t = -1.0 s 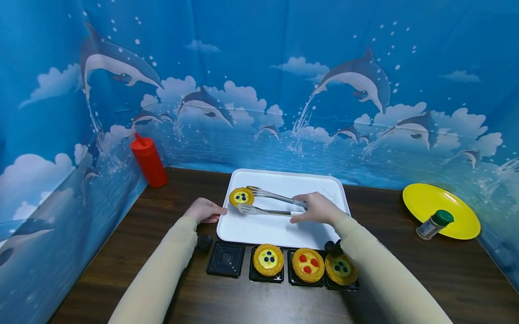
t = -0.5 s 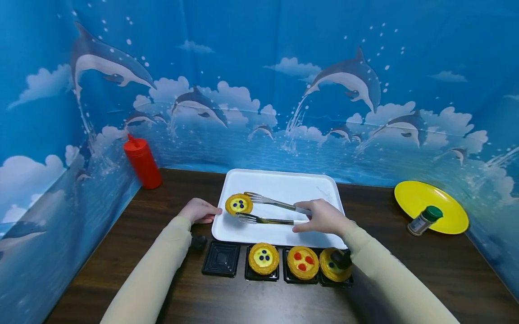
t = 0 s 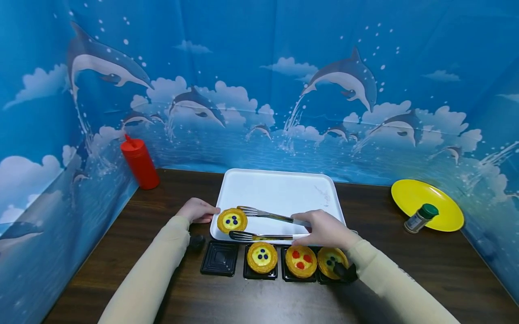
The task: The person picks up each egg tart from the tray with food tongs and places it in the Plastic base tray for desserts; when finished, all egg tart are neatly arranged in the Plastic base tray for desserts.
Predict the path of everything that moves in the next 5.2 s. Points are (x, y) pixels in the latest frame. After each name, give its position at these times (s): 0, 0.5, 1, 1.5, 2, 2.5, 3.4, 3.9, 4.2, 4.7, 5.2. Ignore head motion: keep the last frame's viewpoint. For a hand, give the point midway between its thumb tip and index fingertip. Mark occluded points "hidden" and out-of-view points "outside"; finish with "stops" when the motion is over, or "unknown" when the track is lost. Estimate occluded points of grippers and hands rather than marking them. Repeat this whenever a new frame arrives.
metal food tongs: (280, 228) (282, 244) (278, 252) (277, 254) (277, 254) (277, 254) (280, 254) (291, 248) (305, 243) (331, 237) (350, 229)
blueberry egg tart: (232, 221) (227, 239) (220, 251) (220, 252) stops
right hand: (285, 232) (282, 247) (277, 255) (276, 257) (276, 256) (275, 256) (276, 257) (286, 252) (298, 247) (327, 243) (349, 237)

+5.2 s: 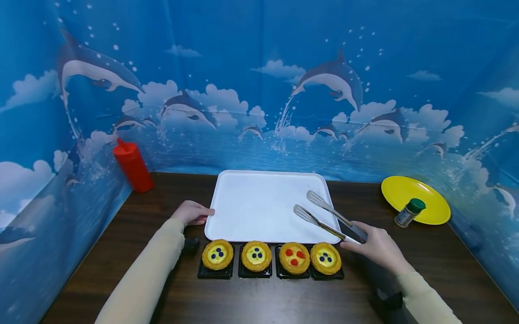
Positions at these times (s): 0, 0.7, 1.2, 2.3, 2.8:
metal food tongs: (341, 226) (353, 214) (361, 209) stops
right hand: (340, 233) (356, 225) (360, 219) (361, 222) (358, 227)

